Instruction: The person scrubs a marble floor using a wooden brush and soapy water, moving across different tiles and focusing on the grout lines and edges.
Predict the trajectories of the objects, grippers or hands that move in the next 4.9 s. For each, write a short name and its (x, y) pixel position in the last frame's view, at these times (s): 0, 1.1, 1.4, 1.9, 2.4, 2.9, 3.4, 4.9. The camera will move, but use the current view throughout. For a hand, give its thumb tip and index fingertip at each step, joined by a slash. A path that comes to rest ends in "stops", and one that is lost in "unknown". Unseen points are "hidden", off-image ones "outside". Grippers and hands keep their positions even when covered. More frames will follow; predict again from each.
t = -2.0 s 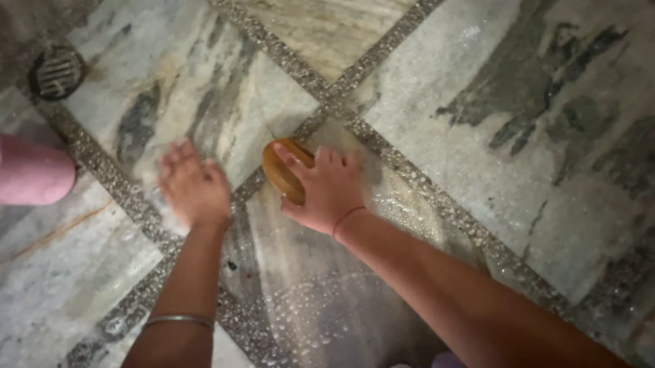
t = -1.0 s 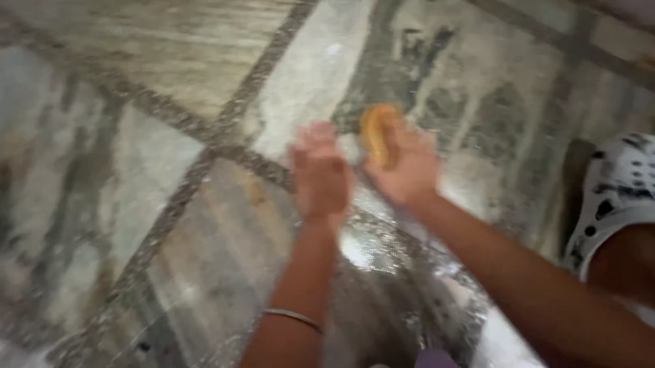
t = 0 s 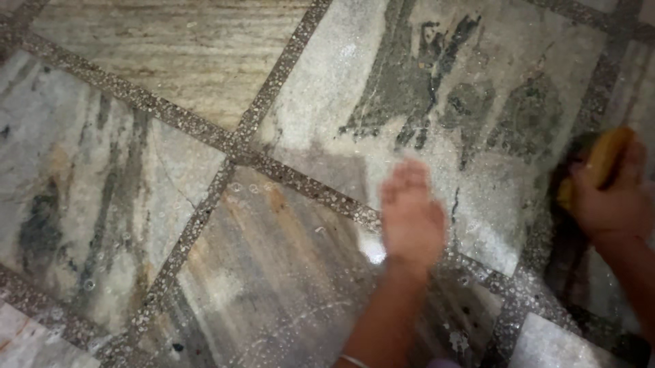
oval wooden scrub brush: (601, 164) (523, 131) (485, 249) (527, 107) (479, 249) (496, 135) (441, 205) hidden
left hand: (433, 195)/(412, 160) (352, 169)/(334, 138) (353, 170)/(333, 138) (352, 170)/(333, 138) (354, 170)/(334, 138) (352, 170)/(333, 139) (302, 162)/(294, 130) (319, 147)/(288, 122)
right hand: (568, 168)/(638, 145) (494, 161)/(525, 103) (480, 278)/(477, 212) (494, 124)/(533, 72) (473, 278)/(475, 223) (478, 159)/(511, 117) (428, 235)/(439, 180) unknown

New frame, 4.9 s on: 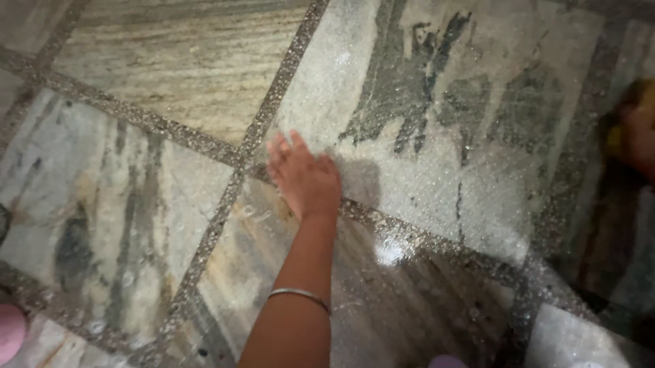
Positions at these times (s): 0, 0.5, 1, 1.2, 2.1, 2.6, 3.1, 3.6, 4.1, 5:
oval wooden scrub brush: hidden (433, 54) (413, 34) (590, 30) (279, 50) outside outside (327, 116) (508, 93) (253, 300)
left hand: (323, 152)/(292, 130) (351, 161)/(315, 125) (365, 141)/(310, 99) (365, 139)/(311, 95) (365, 138)/(317, 100) (369, 134)/(316, 92) (369, 131)/(315, 89) (335, 179)/(305, 153) (258, 228)/(223, 208) outside

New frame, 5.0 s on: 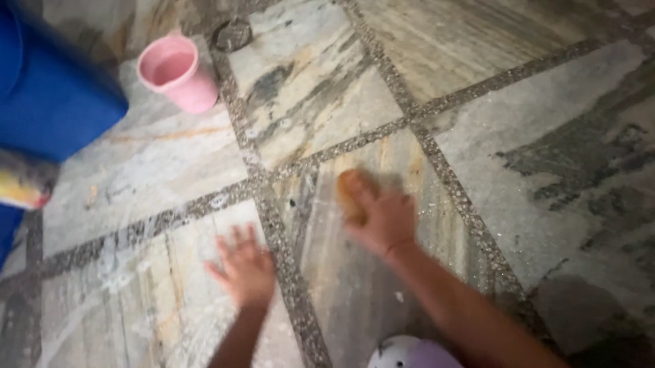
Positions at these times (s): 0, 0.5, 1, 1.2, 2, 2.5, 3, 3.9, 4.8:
oval wooden scrub brush: (357, 196) (315, 195) (272, 194) (225, 230) (288, 132) outside (180, 175) (191, 168) (98, 219)
left hand: (268, 249)/(249, 224) (299, 221)/(271, 198) (212, 245)/(192, 221) (156, 260)/(126, 250) (206, 275)/(178, 255) outside (113, 298)/(69, 316) outside (68, 317)/(33, 338)

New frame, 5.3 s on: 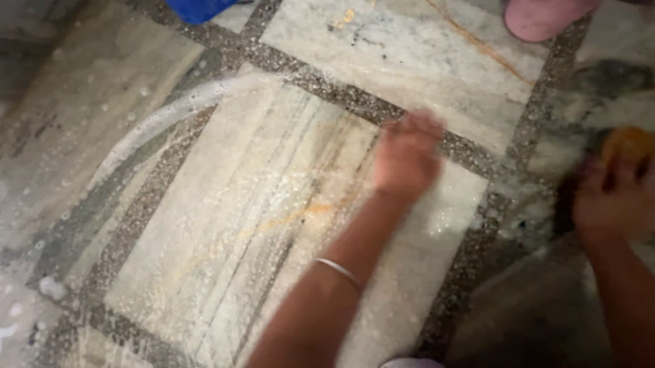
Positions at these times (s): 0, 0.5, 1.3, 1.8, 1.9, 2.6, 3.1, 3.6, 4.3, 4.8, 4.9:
oval wooden scrub brush: (624, 158) (238, 99) (566, 81) (444, 144) (376, 169) outside (529, 142) (601, 178) outside (609, 207) (586, 221)
left hand: (436, 159)/(439, 121) (103, 202)/(45, 213) (432, 124)/(417, 89) (343, 148)/(330, 119) (270, 144)/(249, 119) (540, 239)/(552, 211) (384, 150)/(379, 143) (512, 228)/(492, 193) (620, 203)/(605, 170) (468, 175)/(435, 159) (442, 177)/(400, 170)
right hand: (594, 166)/(629, 150) (247, 118)/(256, 98) (545, 103)/(564, 77) (426, 175)/(439, 142) (373, 200)/(378, 167) outside (536, 177)/(519, 143) (608, 214)/(580, 176) outside (615, 232)/(603, 194) (597, 242)/(577, 206)

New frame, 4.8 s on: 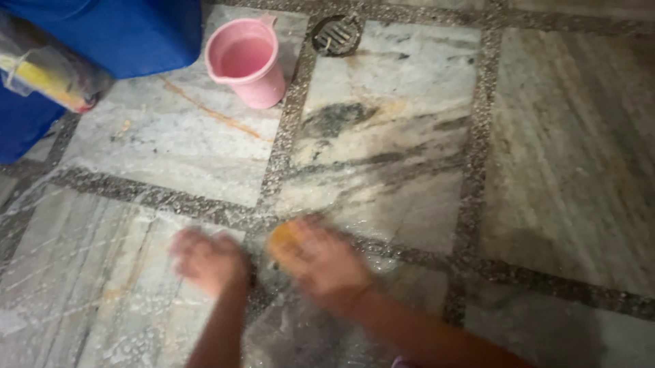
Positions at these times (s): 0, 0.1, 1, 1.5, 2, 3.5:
oval wooden scrub brush: (295, 246) (262, 266) (530, 140) (468, 133) outside (565, 293)
left hand: (225, 237)/(193, 230) (198, 245)/(159, 249) (404, 191)/(381, 156) (343, 165)/(310, 148) (510, 222)/(511, 194) (483, 206)/(479, 171)
right hand: (302, 267)/(288, 236) (274, 282)/(253, 256) (506, 151)/(523, 122) (455, 151)/(466, 122) outside (558, 313)/(568, 286)

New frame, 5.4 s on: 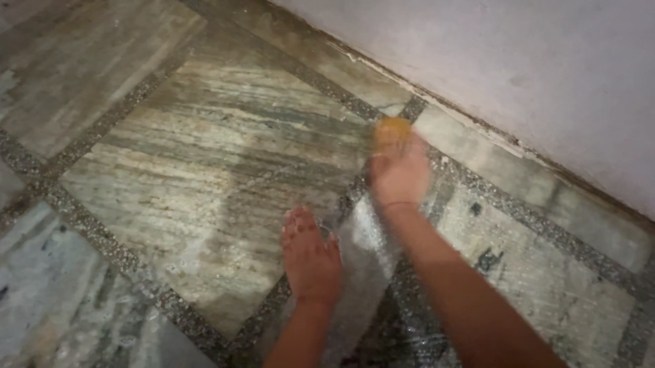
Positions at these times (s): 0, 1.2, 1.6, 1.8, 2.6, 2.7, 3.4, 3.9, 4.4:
oval wooden scrub brush: (393, 140) (422, 128) (495, 150) outside (391, 123) (360, 120) (630, 222) (405, 122) (222, 195)
left hand: (331, 236)/(302, 209) (342, 228)/(319, 197) (339, 232)/(320, 201) (340, 233)/(320, 201) (342, 228)/(321, 198) (341, 228)/(321, 196) (338, 230)/(319, 199) (291, 207)/(277, 177) (208, 233)/(169, 231)
right hand: (386, 151)/(400, 148) (412, 143)/(413, 127) (476, 168)/(485, 149) (631, 251)/(650, 237) (375, 138)/(379, 119) (350, 141)/(348, 118) (603, 239)/(621, 224) (387, 137)/(393, 114) (222, 222)/(210, 202)

